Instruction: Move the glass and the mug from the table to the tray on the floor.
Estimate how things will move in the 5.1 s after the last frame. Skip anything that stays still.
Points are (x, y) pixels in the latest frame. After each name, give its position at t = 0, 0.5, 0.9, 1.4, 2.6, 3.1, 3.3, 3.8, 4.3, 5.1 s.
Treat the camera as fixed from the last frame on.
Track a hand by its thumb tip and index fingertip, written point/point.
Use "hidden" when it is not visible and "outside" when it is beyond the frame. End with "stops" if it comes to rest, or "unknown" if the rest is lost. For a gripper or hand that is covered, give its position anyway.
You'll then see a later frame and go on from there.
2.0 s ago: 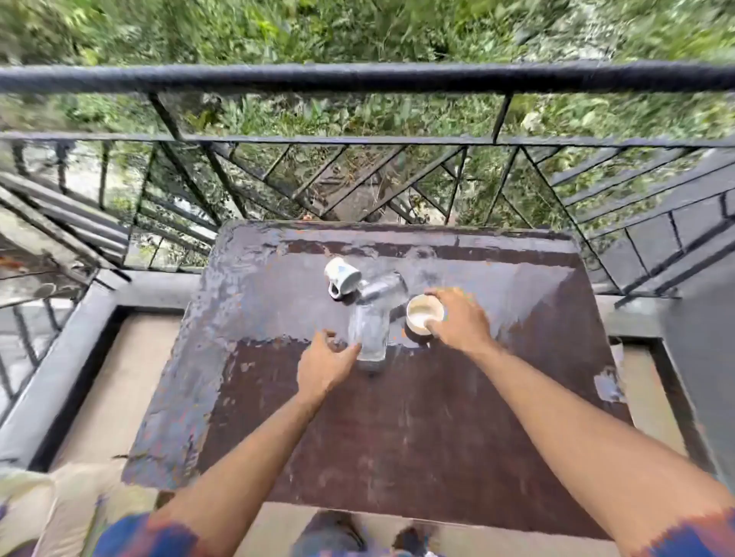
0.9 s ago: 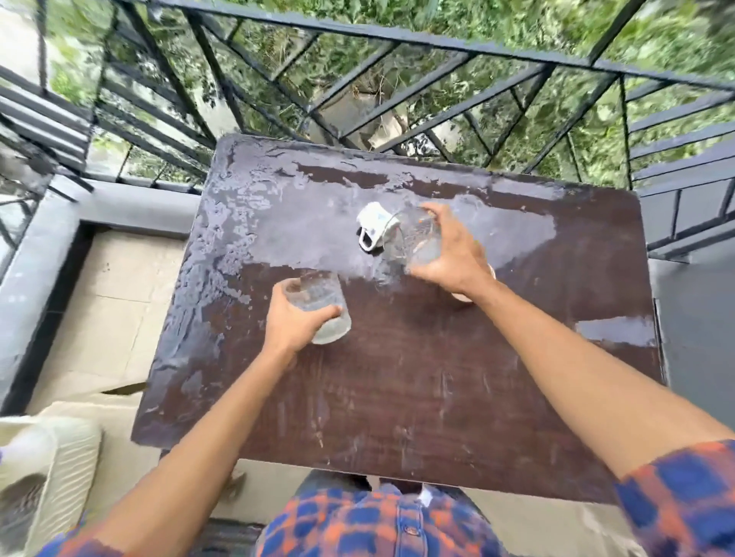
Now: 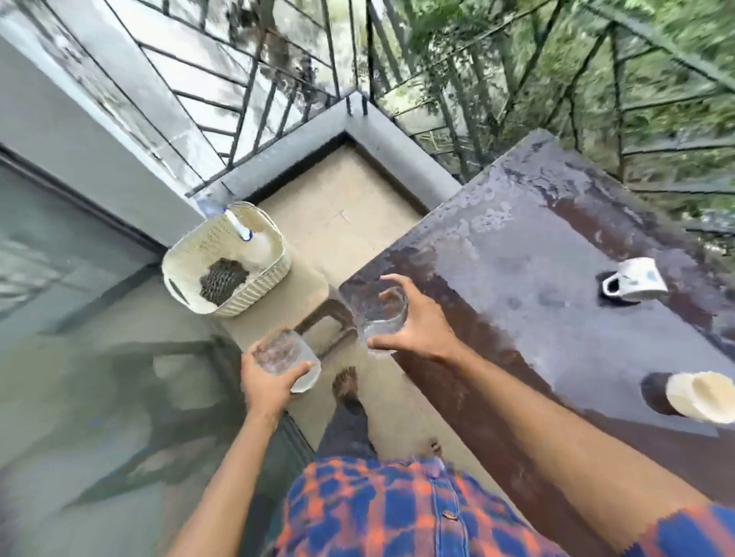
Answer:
clear drinking glass: (288, 359) (243, 341) (243, 329) stops
clear drinking glass: (380, 315) (293, 305) (278, 306) (273, 307) stops
cream cup: (702, 396) (702, 396) (702, 396) (702, 396) (702, 396) (702, 396) (702, 396) (702, 392) (577, 309) (475, 283)
white patterned mug: (637, 279) (637, 279) (637, 279) (637, 279) (637, 279) (637, 279) (637, 279) (637, 279) (637, 279) (560, 288)
left hand: (310, 367)/(268, 344) (264, 346)/(230, 332) (262, 331)/(227, 323) (259, 329)/(224, 321) (250, 318)/(241, 310) (473, 359)/(479, 353) (542, 395)/(552, 392) (558, 362)/(569, 362) (576, 337)/(583, 295) (499, 300)/(469, 261)
right hand: (367, 342)/(380, 280) (284, 329)/(295, 284) (279, 323)/(277, 289) (275, 320)/(273, 289) (294, 296)/(297, 292) (538, 410)/(544, 407) (621, 450)/(640, 440) (662, 395)/outside (562, 315)/(575, 291) (548, 295)/(567, 280)

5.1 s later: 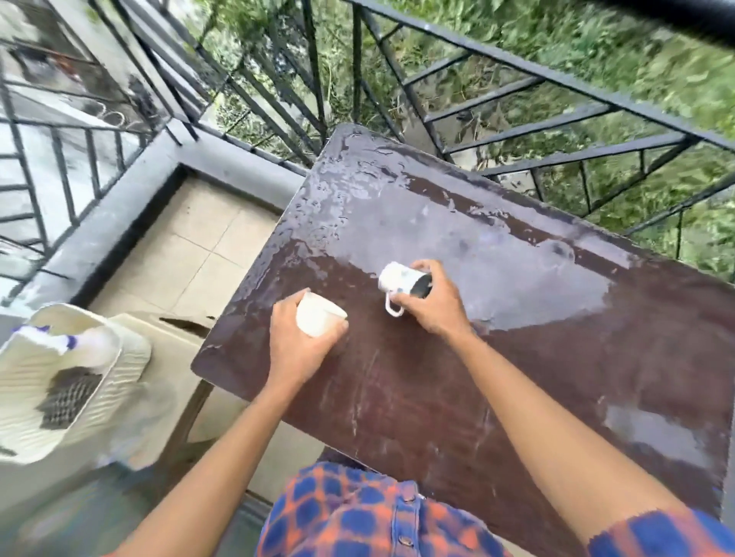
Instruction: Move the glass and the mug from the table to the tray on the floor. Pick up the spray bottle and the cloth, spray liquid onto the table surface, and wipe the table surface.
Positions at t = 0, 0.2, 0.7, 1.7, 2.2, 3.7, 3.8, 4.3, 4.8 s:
cream cup: (319, 316) (268, 371) (123, 475) (127, 406) stops
white patterned mug: (403, 284) (339, 346) (163, 386) (166, 359) (163, 365) stops
dark checkered cloth: (69, 396) (69, 396) (69, 396) (69, 396) (69, 396) (69, 396) (66, 392) (85, 384) (54, 397)
white spray bottle with blue nozzle: (83, 346) (83, 346) (83, 346) (83, 346) (83, 346) (83, 346) (83, 346) (74, 349) (57, 351)
left hand: (346, 325)/(309, 292) (297, 384)/(254, 349) (152, 470)/(106, 478) (145, 406)/(104, 410) (136, 421)/(105, 416) (80, 401)/(45, 396) (89, 400)/(52, 396) (91, 392)/(53, 389) (44, 390)/(50, 391)
right hand: (391, 299)/(407, 273) (328, 366)/(338, 326) (143, 414)/(153, 366) (165, 377)/(165, 347) (169, 379)/(163, 352) (84, 373)/(73, 333) (82, 368)/(70, 326) (54, 364)/(56, 330) (10, 344)/(25, 335)

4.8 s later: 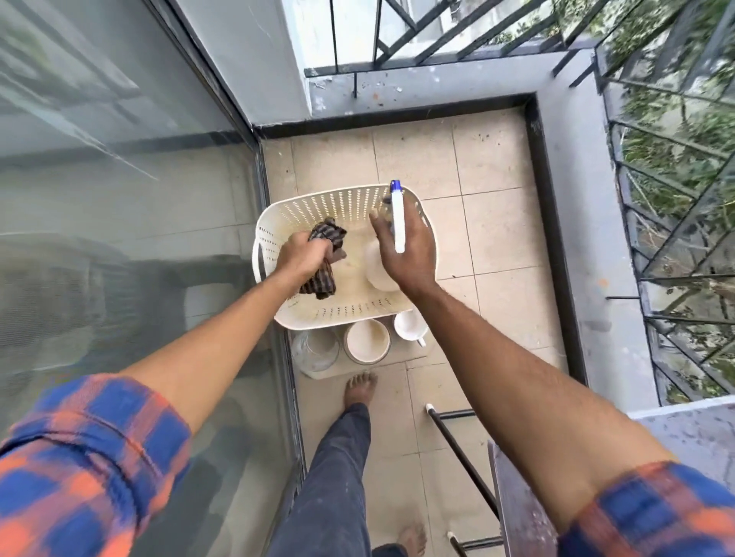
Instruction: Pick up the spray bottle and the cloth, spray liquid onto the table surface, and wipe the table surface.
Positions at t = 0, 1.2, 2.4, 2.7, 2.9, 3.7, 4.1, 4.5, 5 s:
dark checkered cloth: (324, 257) outside outside outside outside outside outside outside outside
white spray bottle with blue nozzle: (389, 250) outside outside outside outside outside outside outside outside
left hand: (335, 258)/(330, 254) outside outside outside outside outside outside outside outside
right hand: (377, 212)/(386, 208) outside outside outside outside outside outside outside outside

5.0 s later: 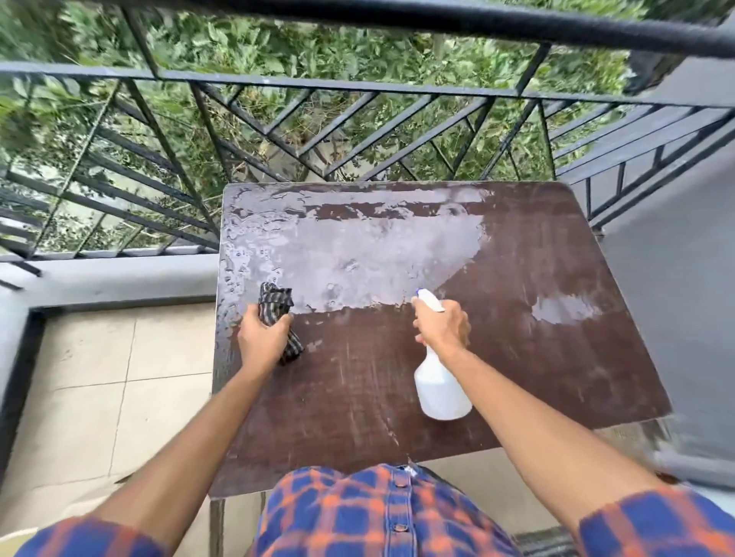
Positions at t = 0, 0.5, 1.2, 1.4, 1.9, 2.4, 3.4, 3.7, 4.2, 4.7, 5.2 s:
dark checkered cloth: (277, 318) (237, 364) (265, 398) (303, 403) (294, 456) (203, 489) (284, 456) (307, 457) (368, 424) (427, 403) (444, 399)
white spray bottle with blue nozzle: (440, 371) (359, 414) (460, 423) (495, 440) (455, 497) (375, 545) outside outside (511, 539) (552, 532) (545, 523)
left hand: (292, 314)/(276, 315) (250, 362)/(235, 362) (278, 390)/(262, 389) (313, 396)/(299, 394) (308, 446)/(290, 443) (222, 476)/(201, 476) (296, 454)/(284, 443) (320, 457)/(308, 447) (380, 429)/(364, 422) (450, 434)/(443, 398) (480, 431)/(484, 404)
right hand: (414, 298)/(415, 321) (299, 351)/(318, 374) (413, 344)/(422, 375) (450, 359)/(449, 373) (389, 425)/(412, 456) (281, 503)/(317, 523) (454, 477)/(456, 512) (424, 486)/(447, 524) (462, 452)/(490, 486) (510, 454)/(518, 475) (508, 443)/(515, 463)

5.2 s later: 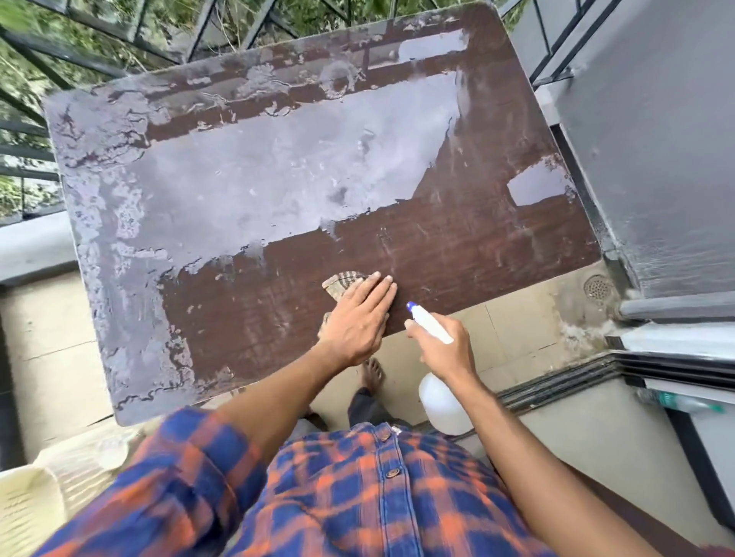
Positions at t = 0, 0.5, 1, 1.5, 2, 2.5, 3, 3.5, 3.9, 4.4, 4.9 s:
dark checkered cloth: (345, 293) (177, 322) (121, 391) (316, 318) (252, 317) (148, 345) (141, 341) (155, 278) (323, 248) (318, 220) (124, 244)
white spray bottle with blue nozzle: (443, 388) (387, 384) (360, 396) (411, 387) (399, 393) (346, 367) (339, 350) (316, 315) (368, 316) (363, 320) (291, 297)
left hand: (384, 317)/(390, 289) (221, 326)/(212, 299) (156, 378)/(134, 361) (362, 334)/(361, 303) (287, 339)/(285, 306) (166, 349)/(123, 335) (162, 343)/(126, 337) (181, 277)/(152, 261) (347, 267)/(346, 235) (334, 235)/(335, 205) (140, 252)/(113, 235)
right hand: (406, 323)/(420, 340) (341, 324)/(350, 336) (311, 341)/(317, 354) (387, 322)/(387, 335) (369, 333)/(373, 345) (290, 321)/(308, 327) (273, 310)/(286, 315) (262, 270)/(272, 275) (347, 246)/(344, 252) (351, 249)/(345, 260) (251, 240)/(253, 250)

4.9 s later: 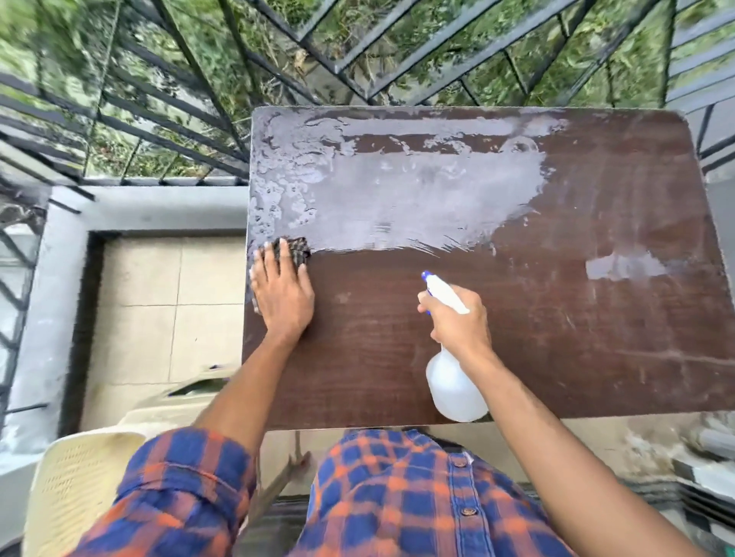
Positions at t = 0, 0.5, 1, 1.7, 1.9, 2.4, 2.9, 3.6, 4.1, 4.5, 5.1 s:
dark checkered cloth: (287, 257) (269, 245) (474, 235) (403, 182) (315, 188) (270, 169) (296, 111) (509, 140) (388, 125) (275, 154) (494, 190)
white spray bottle with blue nozzle: (455, 366) (449, 364) (533, 331) (526, 278) (489, 277) (413, 247) (428, 228) (527, 244) (464, 252) (428, 261) (522, 288)
left hand: (299, 269)/(279, 247) (290, 249)/(264, 230) (495, 259)/(496, 218) (413, 193)/(398, 171) (327, 196)/(304, 177) (282, 173)/(257, 155) (313, 111)/(293, 95) (529, 154)/(529, 130) (399, 137)/(393, 118) (287, 165)/(264, 149) (517, 205)/(515, 174)
right hand: (426, 297)/(424, 307) (417, 299)/(417, 309) (507, 269)/(508, 275) (501, 213)/(501, 215) (458, 212)/(458, 222) (377, 188)/(381, 192) (398, 168)/(397, 165) (522, 179)/(524, 174) (458, 182)/(452, 189) (413, 193)/(408, 199) (516, 218)/(512, 217)

